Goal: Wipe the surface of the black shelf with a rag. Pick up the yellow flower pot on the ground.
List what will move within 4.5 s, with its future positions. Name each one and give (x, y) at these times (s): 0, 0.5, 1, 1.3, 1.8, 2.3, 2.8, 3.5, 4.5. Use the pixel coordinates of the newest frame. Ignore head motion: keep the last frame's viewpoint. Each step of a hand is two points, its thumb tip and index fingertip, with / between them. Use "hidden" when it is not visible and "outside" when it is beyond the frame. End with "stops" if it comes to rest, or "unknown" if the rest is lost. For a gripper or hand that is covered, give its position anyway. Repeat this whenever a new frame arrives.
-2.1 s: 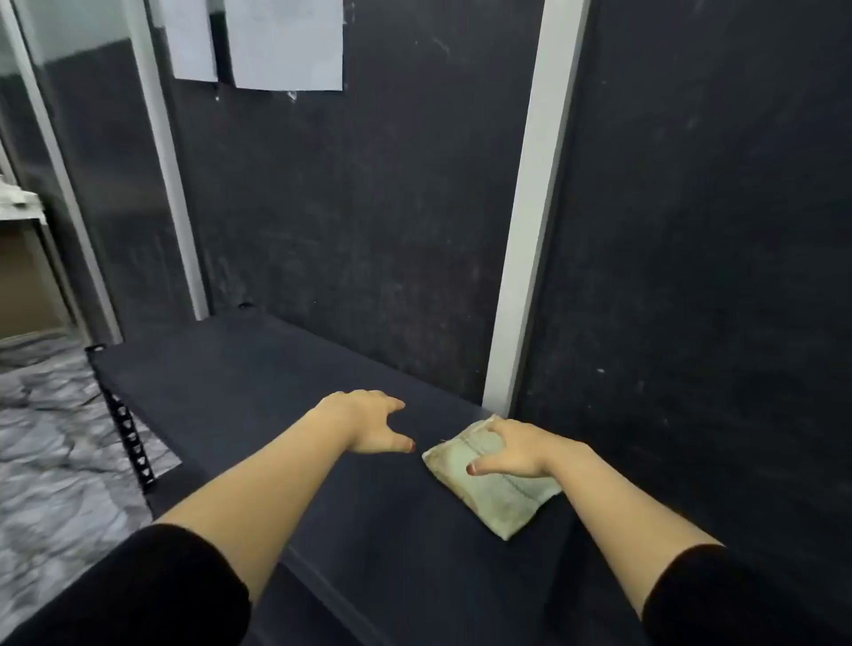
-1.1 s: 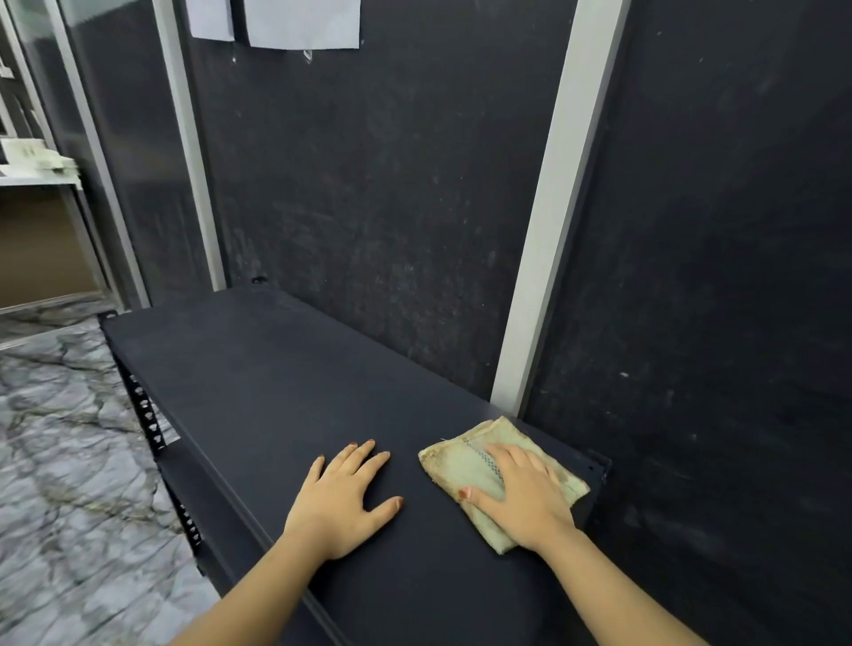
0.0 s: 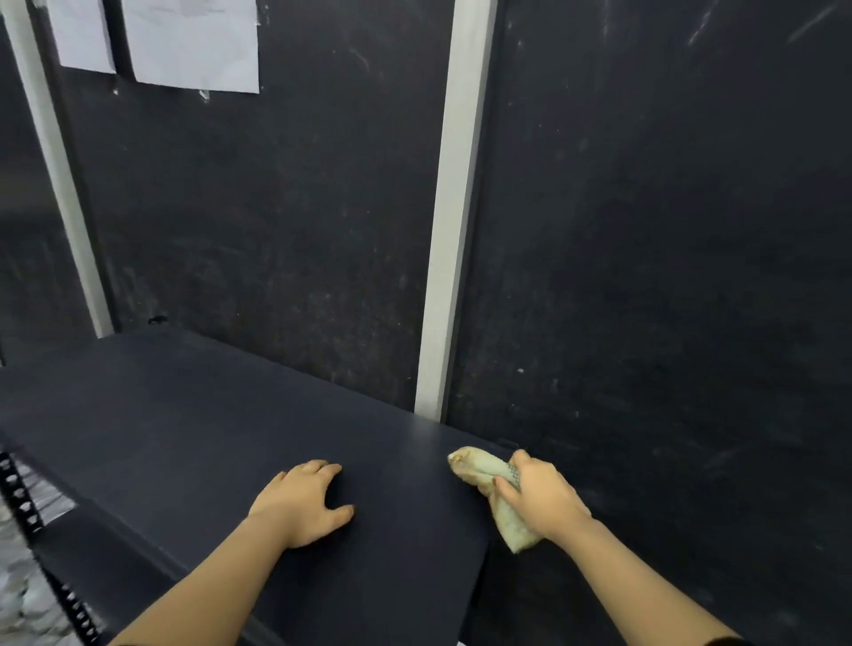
pale green rag: (498, 490) (616, 532) (727, 637) outside outside outside outside outside outside
left hand: (355, 504)/(339, 458) (515, 502)/(503, 455) (604, 577)/(593, 520) (675, 600)/(649, 537) outside/(728, 595) outside outside outside outside
right hand: (495, 474)/(509, 475) (611, 509)/(626, 511) (721, 608)/(742, 614) (801, 645)/(817, 645) outside outside outside outside outside

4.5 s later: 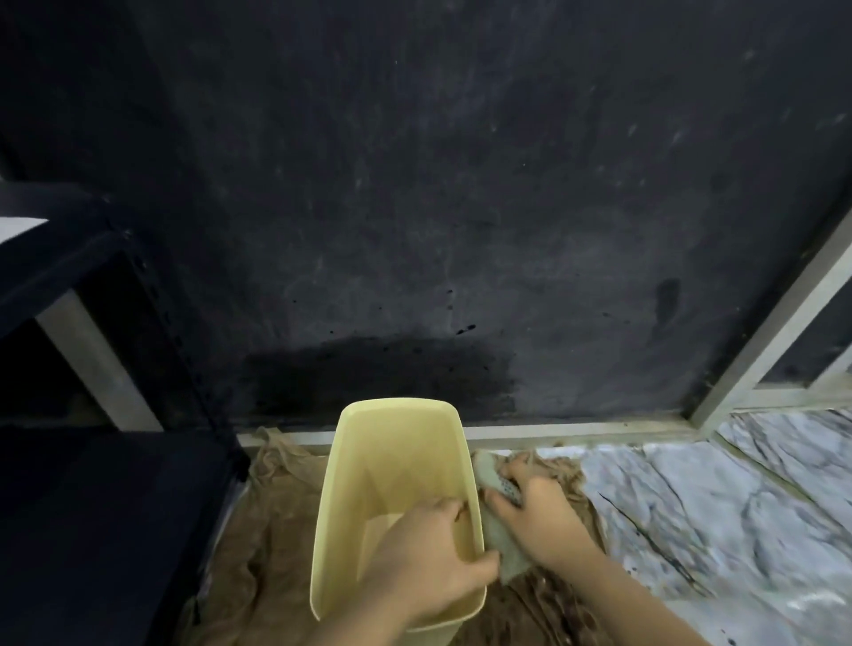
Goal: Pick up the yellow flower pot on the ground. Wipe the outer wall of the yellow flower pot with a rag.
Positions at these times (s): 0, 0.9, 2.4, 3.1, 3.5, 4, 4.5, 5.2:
pale green rag: (498, 513) (442, 602) (469, 571) (384, 530) (453, 544) (471, 579) (374, 555) (488, 562)
yellow plastic flower pot: (397, 517) outside (306, 586) (332, 575) (323, 584) (329, 570) (335, 575) (325, 576)
left hand: (504, 559)/(470, 503) (401, 533)/(399, 513) (318, 529)/(340, 509) (329, 529)/(351, 522) (319, 548)/(341, 527) (313, 495)/(328, 488) (330, 528)/(344, 528) (311, 527)/(329, 530)
right hand: (484, 488)/(493, 474) (434, 569)/(447, 581) (469, 571)/(475, 574) (383, 521)/(385, 511) (454, 536)/(458, 539) (466, 581)/(475, 567) (366, 546)/(376, 514) (486, 555)/(489, 560)

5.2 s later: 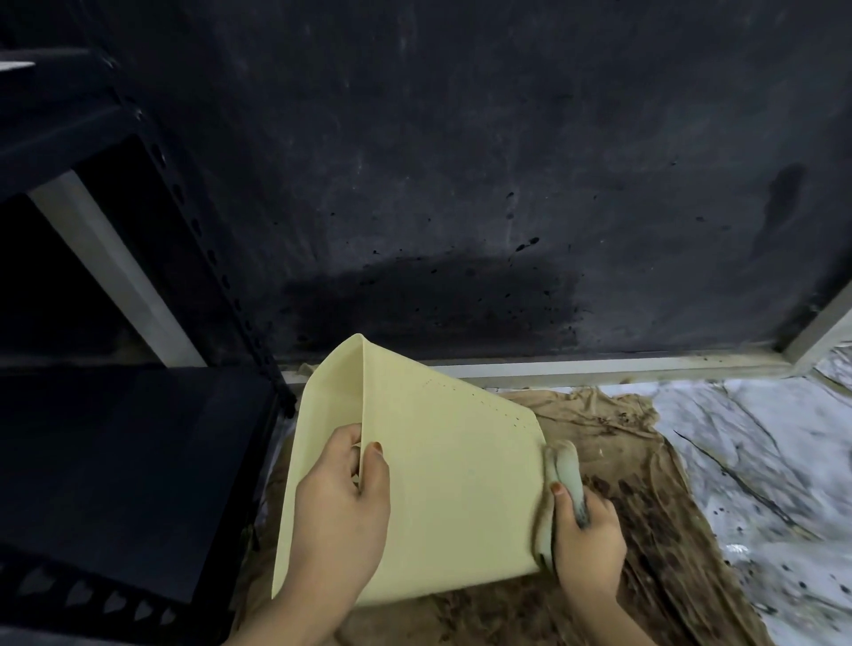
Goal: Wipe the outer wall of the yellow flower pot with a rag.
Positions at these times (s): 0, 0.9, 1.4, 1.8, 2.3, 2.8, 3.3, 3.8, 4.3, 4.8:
pale green rag: (560, 495) (488, 430) (523, 482) (477, 505) (470, 418) (531, 500) (473, 384) (557, 455) (541, 520) (518, 489)
yellow plastic flower pot: (406, 480) (417, 482) (400, 497) (412, 502) (401, 499) (400, 496) (410, 498) (412, 497) (422, 502) (421, 470)
left hand: (371, 445)/(392, 447) (387, 459)/(411, 451) (361, 431)/(375, 406) (376, 417)/(388, 420) (390, 421)/(399, 422) (384, 409)/(394, 412) (419, 420)/(432, 417) (422, 410)/(416, 365) (429, 373)/(434, 387) (429, 388)/(436, 401)
right hand: (559, 488)/(561, 494) (489, 418)/(489, 417) (521, 477)/(525, 470) (466, 501)/(478, 479) (470, 405)/(470, 408) (528, 490)/(533, 486) (472, 365)/(470, 370) (556, 441)/(559, 467) (535, 509)/(549, 517) (511, 486)/(527, 480)

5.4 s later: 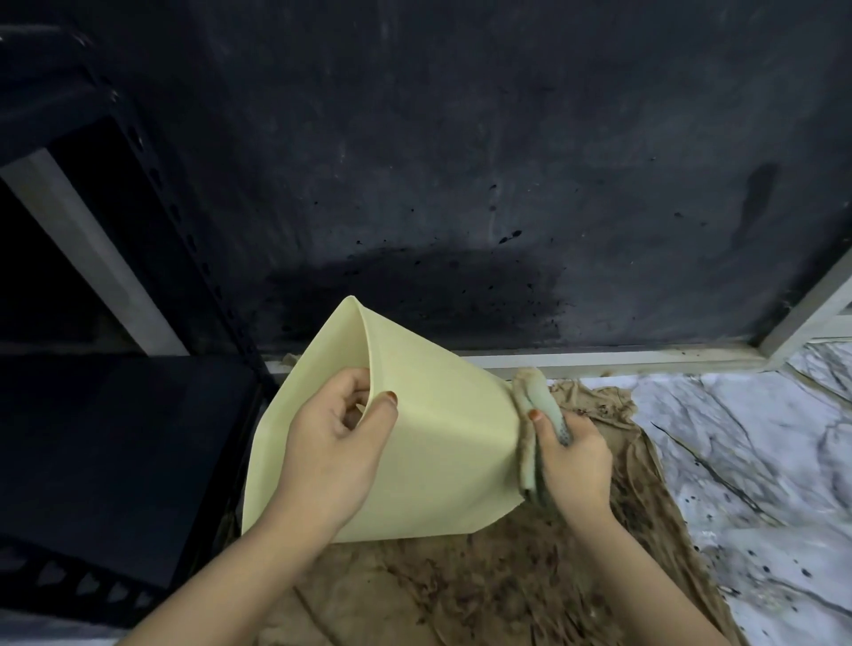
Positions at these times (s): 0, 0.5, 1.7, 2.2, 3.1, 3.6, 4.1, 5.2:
pale green rag: (537, 429) (454, 430) (462, 461) (517, 420) (478, 398) (555, 491) (512, 490) (431, 437)
yellow plastic flower pot: (386, 440) (387, 438) (381, 447) (381, 455) (372, 455) (385, 477) (376, 462) (375, 470)
left hand: (388, 390)/(410, 388) (381, 399)/(404, 393) (370, 387)/(388, 382) (349, 394)/(371, 393) (359, 399)/(382, 388) (337, 384)/(358, 370) (378, 380)/(394, 381) (397, 408)/(414, 395)
right hand: (539, 411)/(539, 434) (456, 416)/(456, 407) (460, 449)/(461, 436) (518, 399)/(520, 411) (479, 380)/(483, 397) (550, 479)/(560, 475) (511, 483)/(516, 463) (436, 411)/(438, 434)

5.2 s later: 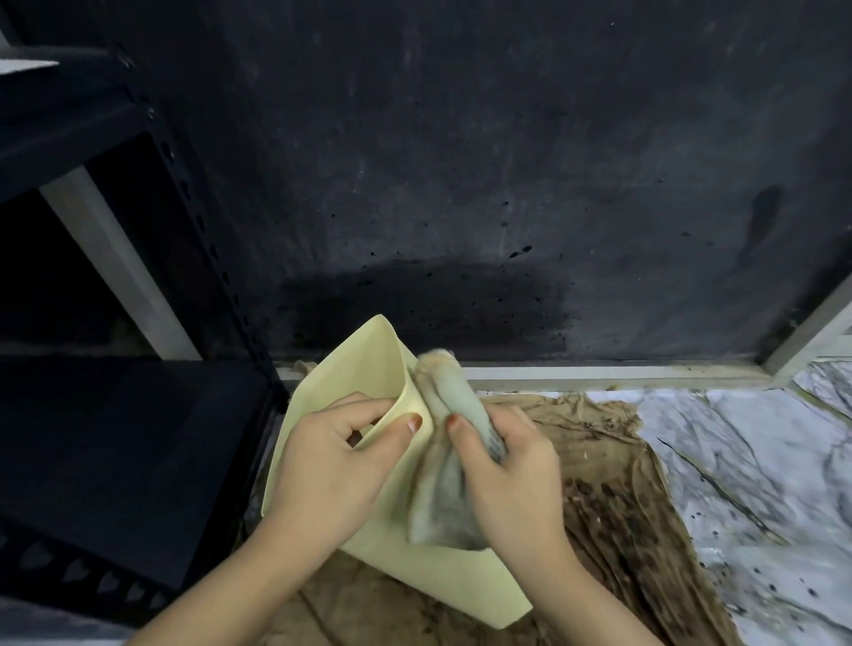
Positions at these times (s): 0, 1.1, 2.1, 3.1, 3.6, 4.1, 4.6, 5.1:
pale green rag: (447, 446) (440, 462) (440, 483) (508, 525) (453, 444) (548, 506) (479, 407) (557, 479)
yellow plastic flower pot: (394, 477) (404, 477) (405, 478) (399, 496) (410, 477) stops
left hand: (415, 417)/(433, 405) (402, 448)/(417, 450) (410, 471)/(423, 484) (382, 427)/(376, 457) (403, 448)/(421, 455) (426, 446)/(438, 459) (438, 457)/(434, 481) (426, 461)/(439, 468)
right hand: (452, 421)/(454, 444) (438, 444)/(433, 453) (439, 469)/(434, 456) (506, 517)/(508, 506) (455, 428)/(450, 422) (552, 489)/(544, 509) (481, 387)/(479, 391) (562, 458)/(565, 485)

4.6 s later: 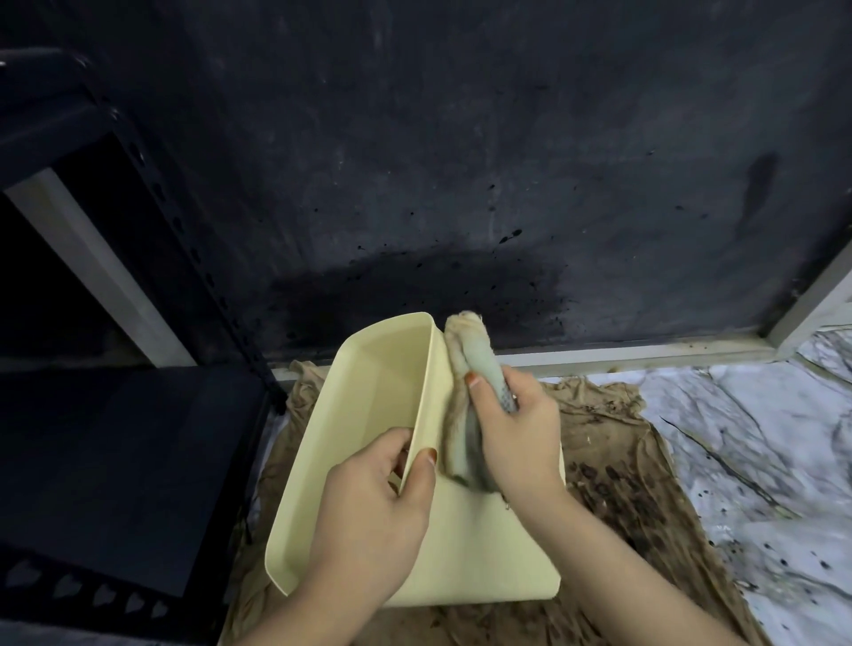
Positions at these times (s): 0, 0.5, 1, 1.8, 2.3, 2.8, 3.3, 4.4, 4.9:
pale green rag: (471, 397) (557, 465) (539, 534) (476, 510) (532, 429) (592, 477) (591, 506) (584, 487) (481, 461)
yellow plastic flower pot: (410, 473) (407, 474) (404, 475) (411, 488) (413, 494) (420, 489) (417, 500) (400, 479) (389, 472)
left hand: (429, 450)/(426, 475) (418, 455)/(431, 462) (388, 444)/(412, 378) (411, 389)/(434, 392) (422, 438)/(442, 435) (417, 444)/(446, 418) (402, 400)/(415, 407) (415, 421)/(429, 416) (437, 432)/(440, 429)
right hand: (472, 376)/(470, 380) (562, 444)/(566, 471) (539, 524)/(548, 515) (475, 500)/(474, 473) (535, 399)/(529, 409) (596, 447)/(590, 469) (594, 486)/(595, 478) (583, 468)/(586, 485) (479, 439)/(473, 435)

